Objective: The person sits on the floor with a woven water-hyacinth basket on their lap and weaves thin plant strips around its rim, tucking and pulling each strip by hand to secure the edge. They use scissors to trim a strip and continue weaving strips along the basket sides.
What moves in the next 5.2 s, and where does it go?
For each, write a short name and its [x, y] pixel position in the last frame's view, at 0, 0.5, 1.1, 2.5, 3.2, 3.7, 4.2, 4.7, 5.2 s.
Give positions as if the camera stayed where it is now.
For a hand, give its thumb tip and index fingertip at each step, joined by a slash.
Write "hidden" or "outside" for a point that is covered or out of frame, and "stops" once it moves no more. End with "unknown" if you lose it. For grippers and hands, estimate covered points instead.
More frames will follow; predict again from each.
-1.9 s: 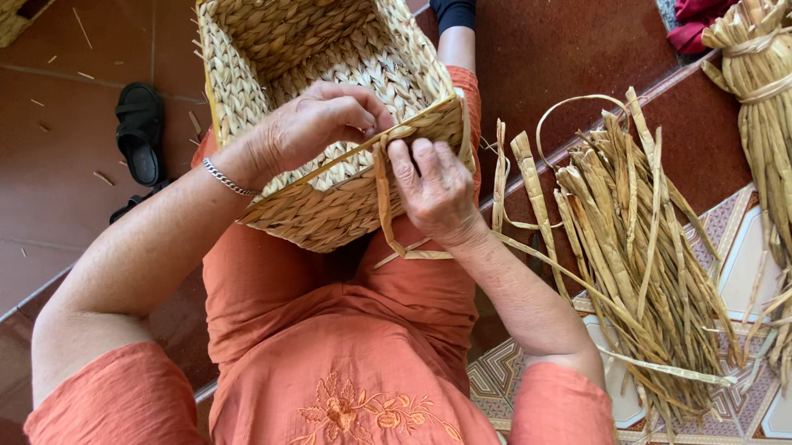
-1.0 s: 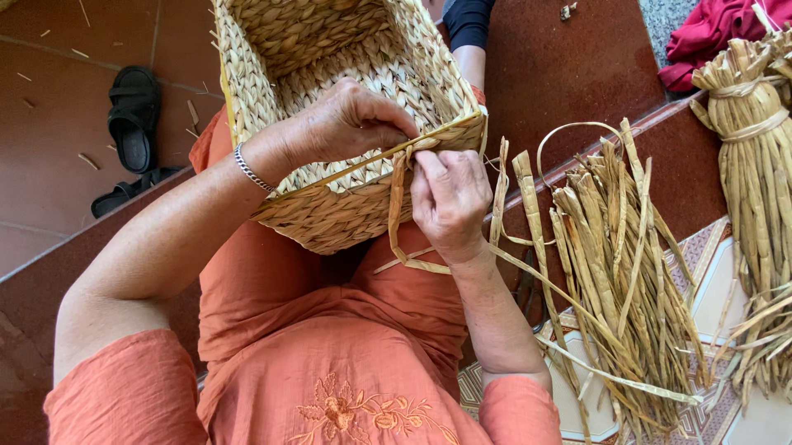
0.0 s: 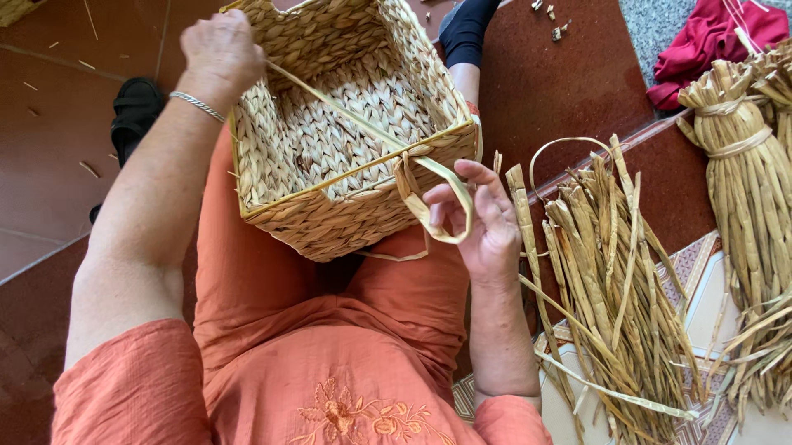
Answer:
long pale plant strip: [394, 142] [366, 129] [377, 126] [385, 48] [393, 73] [399, 73] [384, 53] [431, 3] [425, 30]
thin tan plant strip: [415, 256] [415, 256] [415, 256] [415, 256] [415, 256] [415, 256] [431, 258] [439, 252] [426, 240]
left hand: [259, 38]/[234, 13] [264, 36]/[256, 7] [400, 141]/[392, 135] [425, 119]/[424, 132] [408, 104]/[407, 114] [404, 99]/[408, 108] [379, 81]/[378, 94] [423, 21]/[423, 18] [423, 109]/[418, 127]
right hand: [488, 190]/[461, 170] [413, 208]/[459, 159] [444, 172]/[501, 127] [435, 173]/[434, 157] [448, 171]/[465, 151] [427, 181]/[440, 170] [436, 178]/[439, 173] [435, 172]/[437, 171] [408, 168]/[428, 169]

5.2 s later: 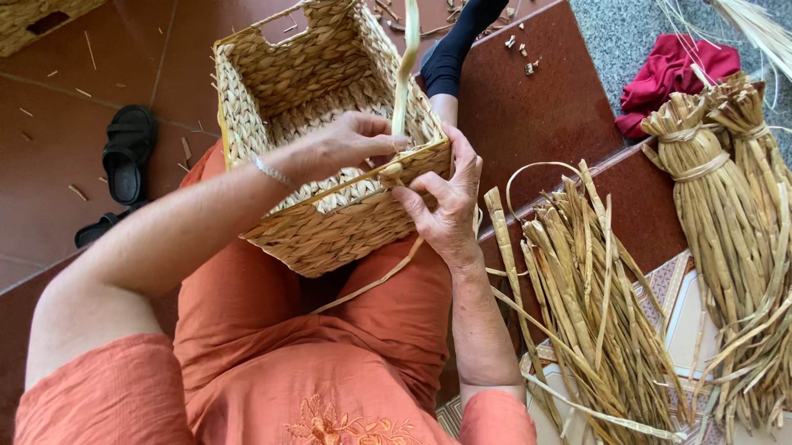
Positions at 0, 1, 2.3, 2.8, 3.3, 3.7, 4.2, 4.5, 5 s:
woven water-hyacinth basket: [329, 138] [328, 137] [327, 134] [324, 135] [326, 134] [324, 136] [330, 135] [333, 135] [336, 154]
long pale plant strip: [406, 64] [432, 67] [439, 57] [428, 52] [423, 46] [414, 45] [402, 96] stops
thin tan plant strip: [406, 260] [402, 231] [402, 231] [402, 231] [402, 231] [402, 231] [404, 224] [401, 226] [391, 208]
left hand: [405, 136]/[401, 152] [396, 168]/[397, 151] [420, 132]/[414, 147] [422, 87]/[421, 108] [424, 71]/[420, 93] [405, 80]/[409, 110] [398, 168]/[388, 176] [393, 133]/[398, 155] [351, 181]/[350, 176]
right hand: [391, 191]/[411, 192] [419, 177]/[434, 146] [410, 183]/[418, 154] [410, 192]/[415, 158] [404, 182]/[408, 165] [403, 179]/[402, 145] [440, 141]/[450, 135] [474, 163]/[475, 152] [508, 321]/[504, 320]

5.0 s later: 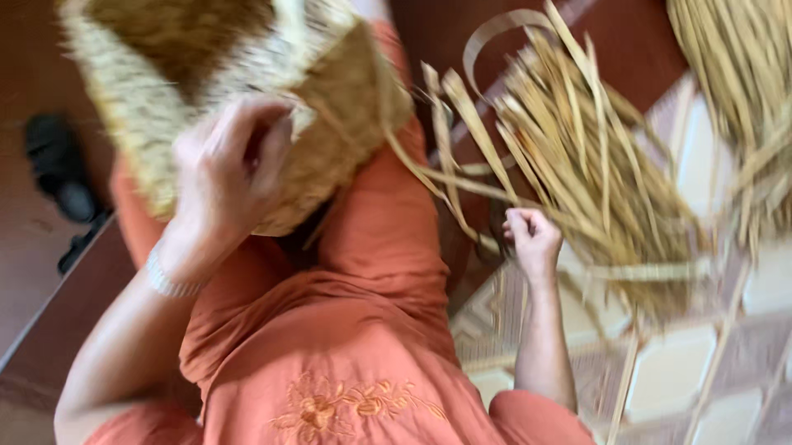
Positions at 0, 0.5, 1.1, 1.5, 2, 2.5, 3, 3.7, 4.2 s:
woven water-hyacinth basket: [235, 93] [233, 90] [246, 81] [246, 81] [246, 81] [246, 81] [246, 81] [260, 73] [251, 66]
thin tan plant strip: [340, 136] [305, 175] [340, 192] [348, 141] [363, 158] [355, 161] [358, 258] [384, 207] [384, 207]
dark metal scissors: [495, 225] [503, 226] [530, 266] [384, 170] [321, 123] [327, 121] [356, 133] [413, 74] [390, 73]
left hand: [284, 120]/[279, 115] [261, 120]/[259, 120] [331, 140]/[335, 132] [350, 147]/[361, 155] [363, 164]/[367, 181] [352, 168]/[364, 179] [363, 204]/[355, 209] [304, 151]/[282, 150] [286, 147]/[278, 161]
right hand: [513, 212]/[509, 212] [481, 239]/[492, 233] [516, 266]/[516, 228] [446, 162]/[390, 152] [424, 131]/[377, 166] [415, 139]/[368, 154] [420, 171]/[379, 162] [422, 75]/[435, 53] [410, 73]/[414, 50]

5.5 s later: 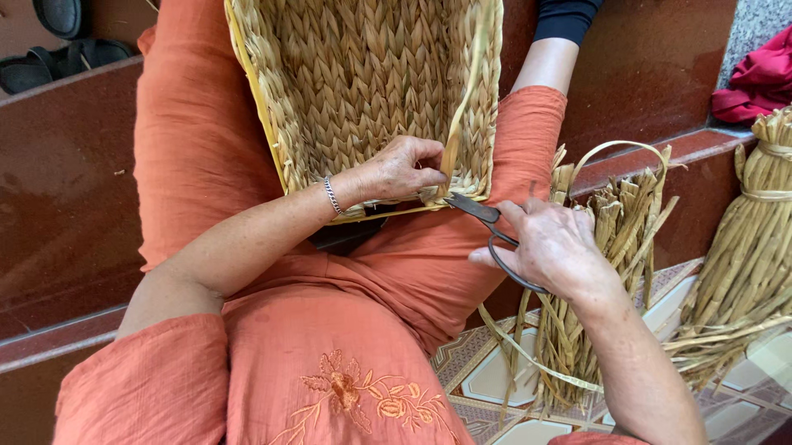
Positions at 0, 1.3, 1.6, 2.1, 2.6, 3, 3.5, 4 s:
woven water-hyacinth basket: [369, 93] [369, 95] [365, 69] [364, 13] outside [347, 38] [347, 73] [352, 68]
long pale plant strip: [469, 87] [459, 62] [501, 87] [691, 208] hidden hidden hidden hidden
wide golden plant strip: [483, 235] [483, 235] [483, 235] [483, 235] [483, 235] [483, 235] [451, 291] [469, 284]
dark metal scissors: [495, 229] [497, 212] [520, 184] [635, 306] [520, 311] [504, 300] [527, 380] [527, 380]
left hand: [441, 180]/[440, 173] [439, 142]/[439, 136] [453, 202]/[453, 199] [424, 171]/[436, 145] [418, 73]/[429, 63] [385, 82]/[391, 62] [360, 196]/[364, 179] [373, 166]/[376, 156]
right hand: [475, 257]/[507, 216] [476, 231]/[503, 201] [482, 182]/[494, 168] [619, 264]/[628, 265] [514, 290]/[523, 298] [499, 289]/[537, 294] [427, 221]/[452, 220] [463, 214]/[454, 215]

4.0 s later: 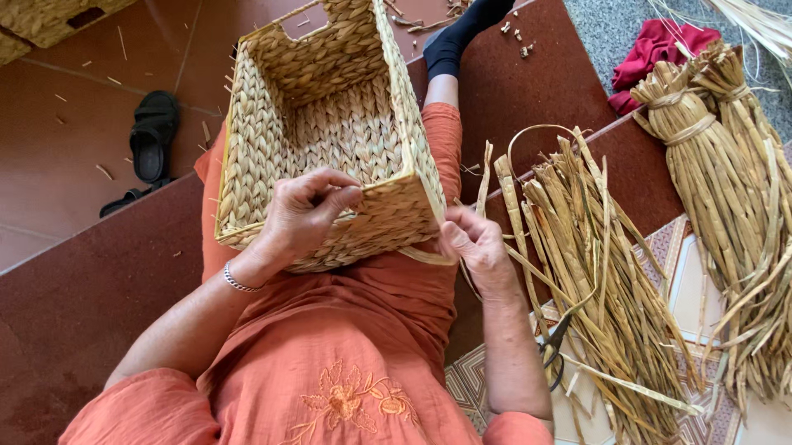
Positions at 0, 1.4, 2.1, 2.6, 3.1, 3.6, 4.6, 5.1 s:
woven water-hyacinth basket: [329, 138] [343, 135] [345, 136] [343, 132] [343, 132] [344, 132] [345, 127] [349, 126]
wide golden plant strip: [442, 241] [303, 100] [346, 79] [427, 73] [447, 63] [429, 79] [431, 246] [426, 223]
left hand: [355, 193]/[356, 187] [215, 45]/[227, 35] [285, 20]/[287, 20] [430, 158]/[436, 146] [433, 178]/[437, 165] [430, 171]/[433, 167] [425, 180]/[426, 169] [425, 180]/[422, 171]
right hand: [445, 228]/[440, 234] [428, 185]/[444, 157] [439, 181]/[446, 163] [438, 181]/[465, 166] [432, 190]/[453, 184] [433, 189]/[439, 189] [429, 272]/[443, 252] [418, 232]/[418, 248]

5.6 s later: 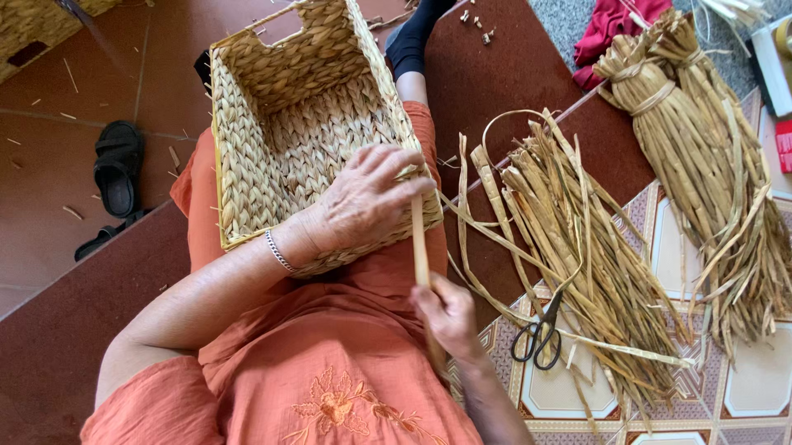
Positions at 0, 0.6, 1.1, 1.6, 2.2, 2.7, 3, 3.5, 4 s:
wide golden plant strip: [423, 278] [438, 280] [360, 178] [306, 54] [313, 62] [357, 106] [371, 98] [376, 101] [425, 232]
left hand: [398, 195]/[426, 185] [405, 195]/[425, 178] [373, 107]/[397, 130] [282, 10]/outside [268, 23]/[250, 18] [396, 154]/[401, 138] [404, 166]/[408, 142] [404, 164]/[411, 138] [403, 163]/[412, 155]
right hand: [420, 290]/[415, 301] [457, 355]/[450, 373] [493, 328]/[472, 345] [423, 201]/[437, 186] [411, 174]/[434, 164] [413, 177]/[440, 165] [413, 177]/[430, 176] [404, 180]/[421, 175] [441, 282]/[439, 284]

